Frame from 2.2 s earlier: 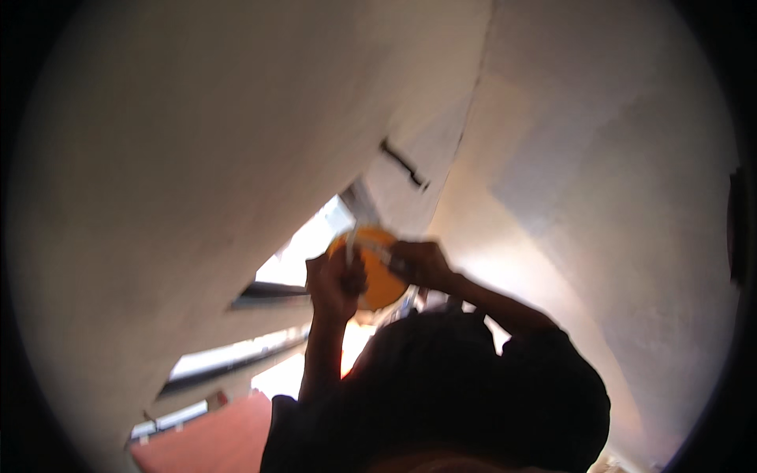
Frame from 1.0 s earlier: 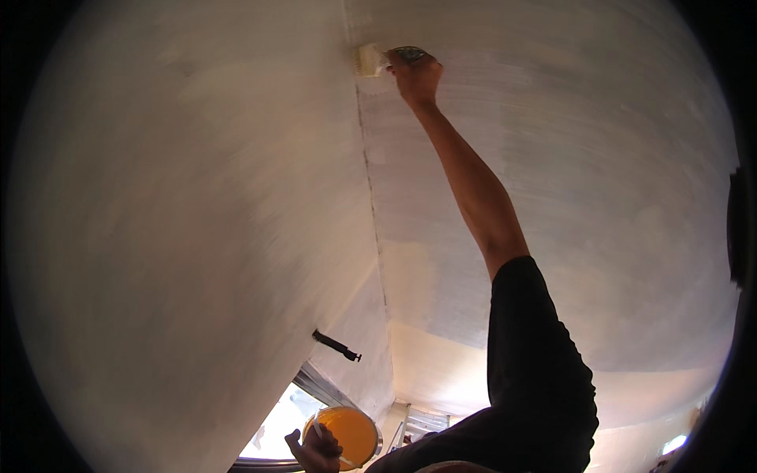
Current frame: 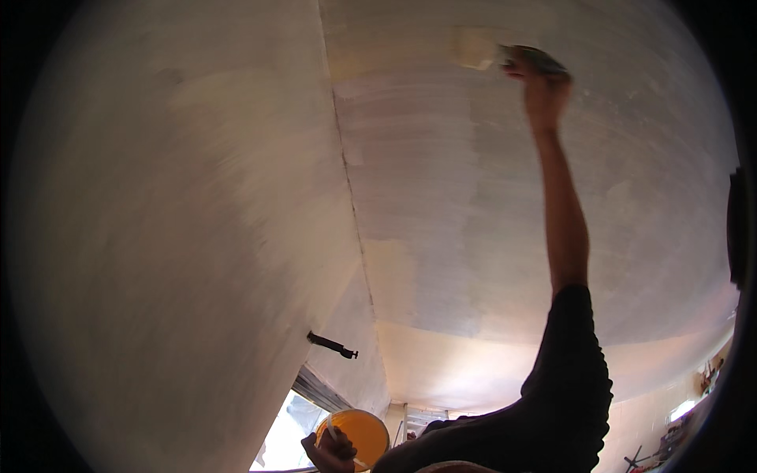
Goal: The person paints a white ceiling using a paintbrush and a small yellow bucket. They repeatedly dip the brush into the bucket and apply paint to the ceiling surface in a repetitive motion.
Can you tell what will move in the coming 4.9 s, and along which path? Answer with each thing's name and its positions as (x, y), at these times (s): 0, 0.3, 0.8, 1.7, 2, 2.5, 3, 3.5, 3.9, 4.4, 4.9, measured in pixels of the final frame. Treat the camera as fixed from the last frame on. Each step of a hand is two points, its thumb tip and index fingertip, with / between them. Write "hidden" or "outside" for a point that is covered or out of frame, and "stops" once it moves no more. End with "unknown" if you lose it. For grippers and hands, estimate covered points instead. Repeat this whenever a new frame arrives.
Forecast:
wide paintbrush: (500, 51) (364, 55) (515, 58) (366, 71) (377, 70) (615, 114) (400, 60) (447, 56) (627, 110) (407, 328) (342, 430)
small yellow paint bucket: (352, 441) (352, 441) (355, 439) (353, 449) (353, 447) (357, 441) (350, 446) (351, 441) (351, 440) (341, 437) (328, 440)
left hand: (308, 429)/(334, 431) (304, 435)/(331, 436) (302, 429)/(331, 430) (304, 443)/(330, 443) (307, 442)/(332, 439) (302, 432)/(330, 428) (303, 440)/(329, 438) (311, 439)/(332, 435) (308, 426)/(330, 423) (294, 436)/(325, 426) (286, 444)/(322, 432)
right hand: (517, 51)/(516, 50) (368, 50)/(373, 57) (531, 54)/(528, 57) (370, 65)/(376, 66) (382, 65)/(388, 69) (627, 114)/(624, 112) (405, 56)/(407, 58) (455, 50)/(458, 55) (642, 115)/(639, 114) (424, 309)/(418, 307) (348, 429)/(350, 424)

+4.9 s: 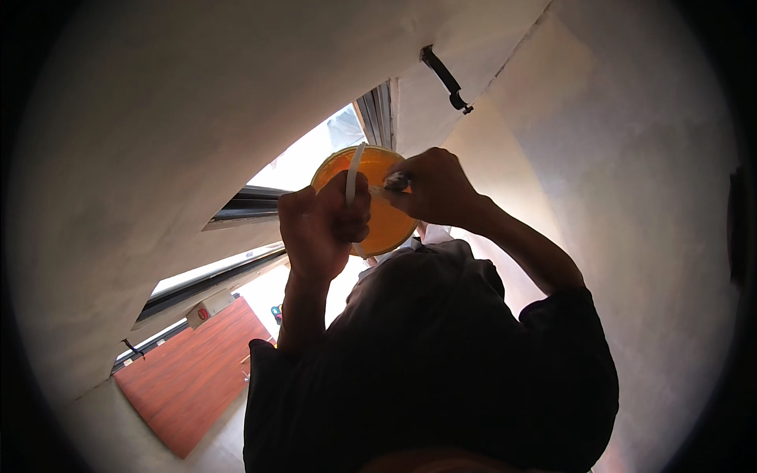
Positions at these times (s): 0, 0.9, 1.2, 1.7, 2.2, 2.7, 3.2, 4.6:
wide paintbrush: (384, 188) (393, 187) (392, 170) (392, 187) (392, 173) (384, 191) stops
small yellow paint bucket: (365, 201) (377, 203) (378, 204) (379, 197) (381, 200) (379, 197) (372, 202) (376, 195)
left hand: (305, 181)/(364, 183) (310, 180)/(374, 183) (313, 175)/(372, 181) (316, 165)/(370, 172) (319, 173)/(372, 178) (322, 164)/(371, 173) (313, 174)/(364, 178) (306, 169)/(361, 162)
right hand: (393, 192)/(398, 186) (398, 191)/(405, 187) (402, 183)/(402, 167) (391, 197)/(393, 189) (401, 188)/(398, 172) (384, 199)/(387, 192) (398, 202)/(400, 186) (384, 200)/(386, 186)

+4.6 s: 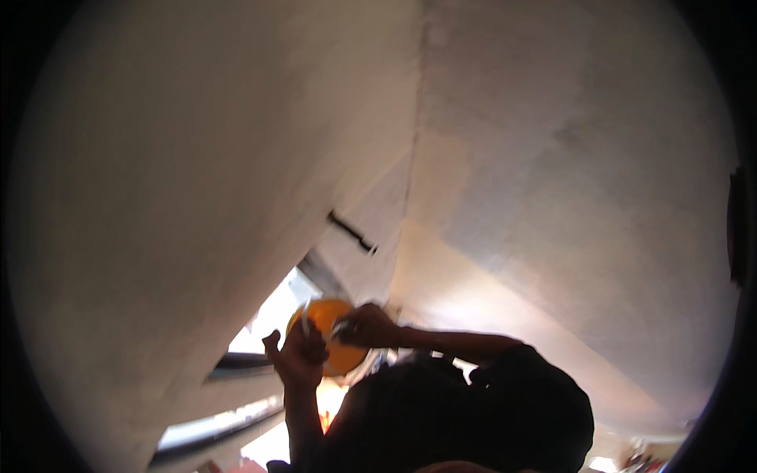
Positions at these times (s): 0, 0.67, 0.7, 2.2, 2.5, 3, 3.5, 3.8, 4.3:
wide paintbrush: (337, 331) (342, 319) (344, 324) outside outside (703, 137) outside outside (715, 161)
small yellow paint bucket: (328, 337) (339, 328) (338, 327) (338, 343) (340, 339) (340, 336) (339, 349) (341, 347) (343, 341)
left hand: (271, 329)/(310, 315) (269, 307)/(317, 302) (273, 309)/(317, 305) (287, 326)/(319, 323) (289, 319)/(323, 318) (293, 315)/(328, 315) (286, 328)/(318, 335) (284, 327)/(317, 335) (293, 318)/(324, 323)
right hand: (341, 339)/(339, 328) (344, 327)/(348, 317) (343, 330)/(347, 321) outside outside (711, 149)/(709, 143) outside outside (724, 176)/(721, 168)

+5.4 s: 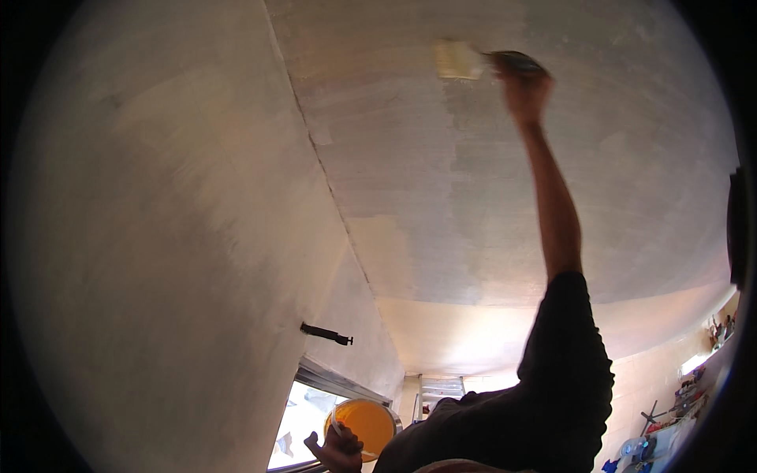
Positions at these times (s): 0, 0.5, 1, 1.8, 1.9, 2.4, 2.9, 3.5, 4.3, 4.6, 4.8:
wide paintbrush: (485, 60) (463, 48) (336, 54) (509, 171) (441, 242) (356, 390) (349, 420) (350, 418) (353, 420) (348, 407) (344, 403)
small yellow paint bucket: (362, 430) (360, 433) (361, 435) (356, 424) (353, 430) (334, 439) (331, 436) (335, 434) (345, 431) (352, 429) (350, 427)
left hand: (308, 431)/(338, 427) (309, 429)/(338, 426) (305, 437)/(336, 435) (311, 423)/(334, 417) (310, 429)/(332, 421) (296, 445)/(324, 431) (283, 444)/(321, 425) (291, 438)/(326, 422) (299, 443)/(327, 421) (304, 431)/(334, 419) (305, 422)/(334, 418)
right hand: (494, 56)/(496, 56) (484, 46)/(479, 45) (337, 47)/(347, 48) (543, 171)/(536, 165) (468, 233)/(464, 227) (358, 384)/(356, 381) (352, 422)/(356, 416) (352, 419)/(349, 411) (362, 426)/(354, 414) (362, 410)/(353, 406) (356, 410)/(347, 403)

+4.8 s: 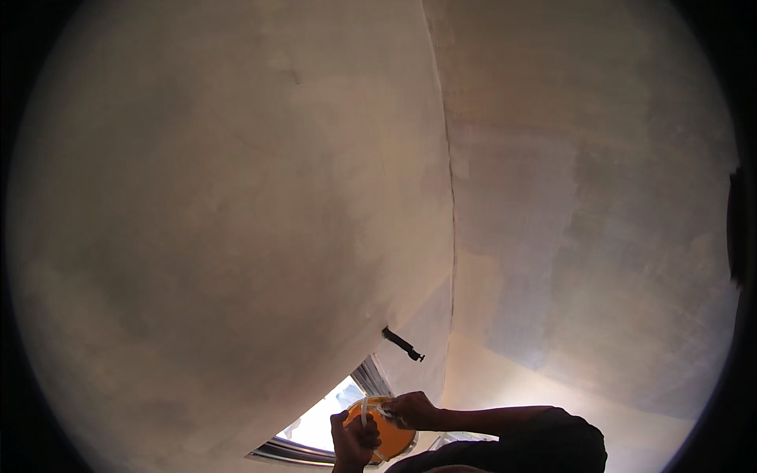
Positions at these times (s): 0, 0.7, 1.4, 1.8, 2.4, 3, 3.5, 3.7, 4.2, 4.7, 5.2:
wide paintbrush: (382, 409) (377, 405) (376, 409) (384, 418) (385, 417) (383, 429) (384, 419) (384, 426) (384, 421) (498, 288) (483, 152)
left hand: (342, 410)/(369, 417) (325, 403)/(359, 404) (324, 410)/(362, 408) (328, 412)/(367, 411) (324, 423)/(363, 421) (327, 418)/(364, 414) (336, 420)/(368, 420) (334, 416)/(365, 417) (325, 420)/(360, 417) (322, 410)/(356, 412) (331, 416)/(362, 415)
right hand: (388, 419)/(385, 410) (384, 413)/(383, 404) (379, 418)/(378, 405) (386, 422)/(386, 419) (391, 426)/(388, 413) (383, 436)/(384, 431) (391, 428)/(387, 418) (387, 430)/(384, 424) (391, 428)/(389, 420) (516, 298)/(513, 290) (492, 155)/(492, 152)

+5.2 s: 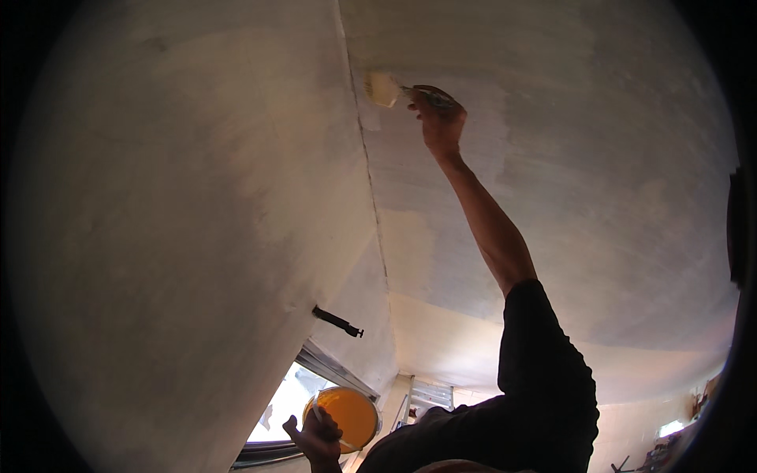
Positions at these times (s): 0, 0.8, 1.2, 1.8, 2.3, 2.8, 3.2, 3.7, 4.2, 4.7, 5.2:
wide paintbrush: (406, 91) (648, 166) (484, 95) (508, 98) (586, 130) (380, 76) (595, 119) (527, 111) (399, 93) (647, 186) (420, 315)
left hand: (288, 412)/(320, 403) (296, 402)/(329, 402) (293, 411)/(325, 409) (290, 410)/(325, 408) (292, 412)/(326, 404) (288, 420)/(317, 421) (289, 410)/(323, 411) (292, 414)/(325, 406) (289, 421)/(321, 418) (289, 411)/(321, 408) (289, 410)/(324, 403)
right hand: (417, 93)/(417, 91) (654, 170)/(652, 167) (504, 98)/(503, 95) (517, 92)/(520, 95) (600, 137)/(598, 133) (383, 72)/(389, 73) (604, 118)/(603, 116) (543, 116)/(541, 113) (405, 89)/(411, 89) (651, 190)/(648, 187) (438, 303)/(437, 299)

